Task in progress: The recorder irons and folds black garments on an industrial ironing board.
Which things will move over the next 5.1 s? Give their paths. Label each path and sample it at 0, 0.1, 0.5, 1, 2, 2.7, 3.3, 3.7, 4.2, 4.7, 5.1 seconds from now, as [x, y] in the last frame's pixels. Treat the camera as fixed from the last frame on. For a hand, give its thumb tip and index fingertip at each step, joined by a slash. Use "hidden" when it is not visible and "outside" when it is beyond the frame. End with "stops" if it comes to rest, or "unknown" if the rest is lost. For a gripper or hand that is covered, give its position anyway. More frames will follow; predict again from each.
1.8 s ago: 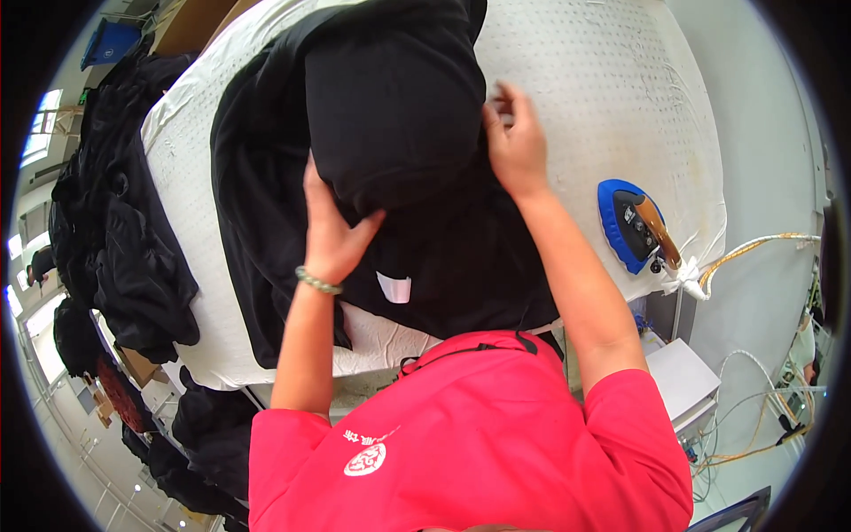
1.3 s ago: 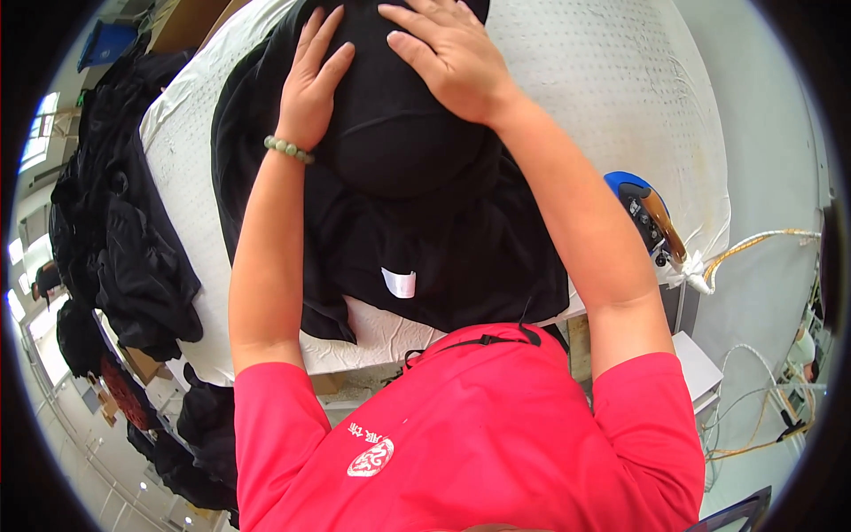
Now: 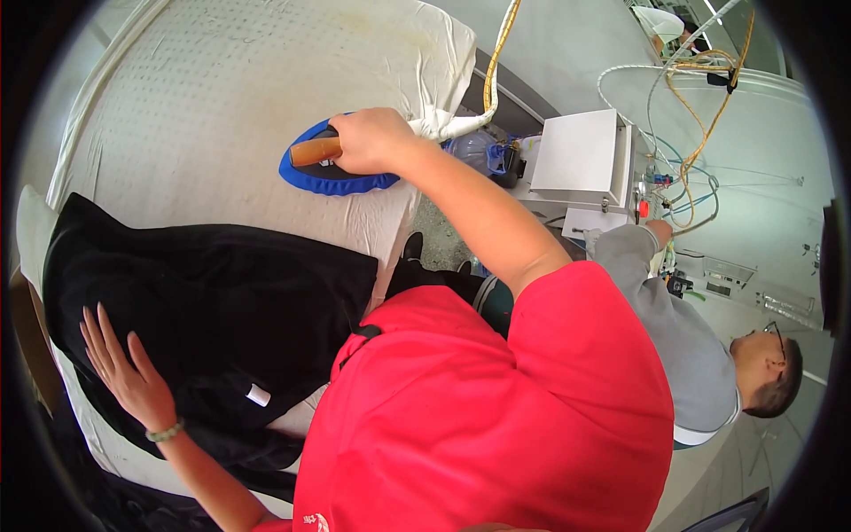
black hooded jacket: [206, 326] [201, 330] [171, 367] [171, 367] [185, 366] [184, 362] [187, 331] [168, 474] [281, 454] [308, 469] [302, 474]
blue steam iron with wooden handle: [335, 158] [326, 159] [201, 233] [78, 383] [250, 134] stops
left hand: [135, 330]/[102, 308] [140, 335]/[104, 318] [154, 399]/[128, 396] [208, 463]/[189, 453] unknown
right hand: [338, 157]/[340, 141] [334, 158]/[340, 139] [217, 205]/[215, 176] [138, 424]/[129, 404] [84, 309]/[77, 228] [86, 299]/[84, 229] [80, 211]/[97, 177] [175, 448]/[158, 445] [400, 446]/[374, 477] [412, 441]/[371, 478] [245, 140]/[225, 101]

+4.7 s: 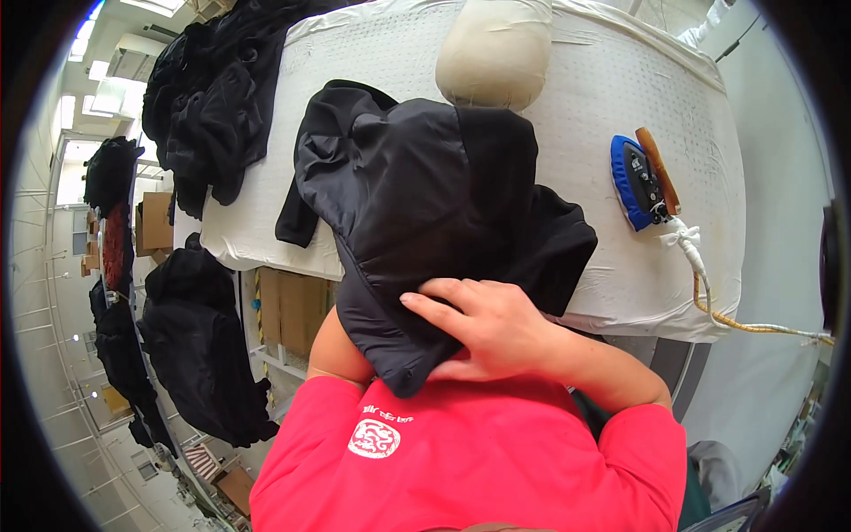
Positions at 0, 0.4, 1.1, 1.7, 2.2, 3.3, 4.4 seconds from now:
black hooded jacket: [432, 219] [420, 207] [402, 155] [396, 182] [433, 166] [522, 192] [495, 355]
blue steam iron with wooden handle: [642, 181] [640, 177] [530, 133] [643, 194] [652, 181] stops
left hand: [449, 158]/[470, 141] [465, 163]/[465, 134] [463, 144]/[480, 116] [459, 188]/[449, 151] [480, 167]/[461, 136] [453, 164]/[456, 146] [137, 250]/[136, 229]
right hand: [439, 340]/[412, 289] [642, 173]/[665, 150] [563, 132]/[572, 106] [656, 184]/[662, 172] [464, 260]/[480, 210] [784, 233]/[767, 233] [785, 237]/[777, 200]

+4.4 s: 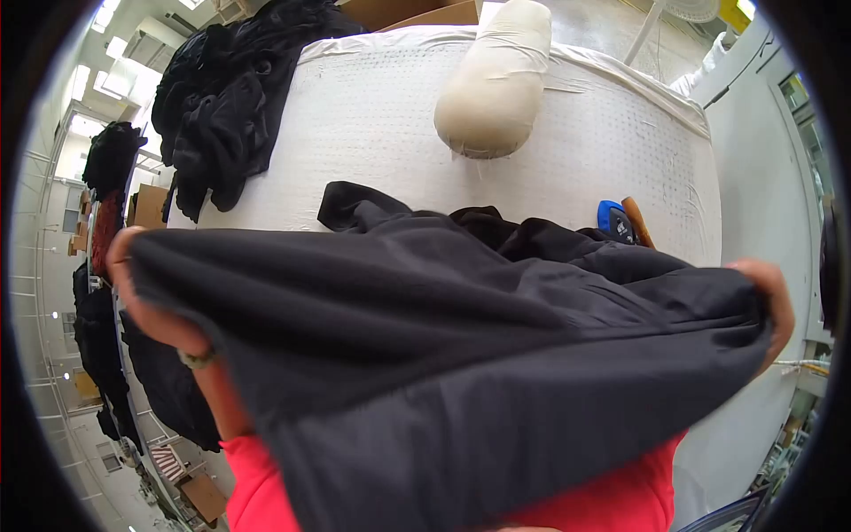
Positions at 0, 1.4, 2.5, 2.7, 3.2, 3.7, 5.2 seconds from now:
black hooded jacket: [452, 339] [477, 207] [464, 195] [467, 203] [467, 203] [469, 205] [482, 204]
left hand: [149, 242]/[149, 222] [443, 107]/[429, 111] [463, 98]/[467, 78] [458, 123]/[456, 99] [480, 101]/[488, 81] [480, 96]/[488, 76] [480, 127]/[489, 99]
right hand: [732, 269]/[728, 237] [538, 117]/[545, 121] [497, 123]/[519, 95] [504, 198]/[523, 180] [535, 112]/[538, 123] [532, 98]/[548, 102] [614, 216]/[636, 199]

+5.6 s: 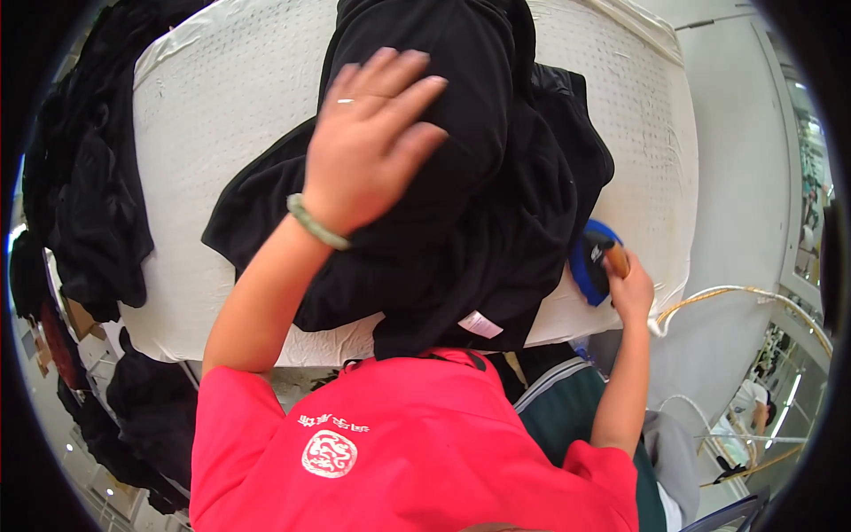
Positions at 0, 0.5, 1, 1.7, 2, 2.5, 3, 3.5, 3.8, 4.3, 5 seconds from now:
black hooded jacket: [432, 199] [432, 199] [432, 199] [432, 199] [432, 199] [406, 187] [410, 193] [408, 180] [404, 221] [354, 286] [284, 297]
blue steam iron with wooden handle: [598, 262] [565, 160] [319, 136] [617, 219] [614, 216] [636, 234] stops
cream padded pressing arm: hidden hidden hidden hidden hidden hidden hidden outside outside [412, 72] [159, 125]
left hand: [439, 153]/[444, 102] [280, 138]/[307, 103] [219, 278]/[231, 253] [277, 86]/[287, 69] [283, 45]/[275, 36] [351, 21]/[321, 9] [357, 44]/[325, 21] [373, 56]/[330, 15] [353, 233]/[370, 209] [298, 352]/[307, 324] [182, 347]/[191, 330]
right hand: [612, 259]/[628, 247] [618, 164]/[623, 152] [356, 95]/[392, 60] [630, 217]/[639, 208] [631, 215]/[641, 213] [532, 82]/[574, 71] [472, 80]/[510, 57] outside [418, 183]/[452, 156] [470, 65]/[504, 47] [418, 226]/[438, 177]

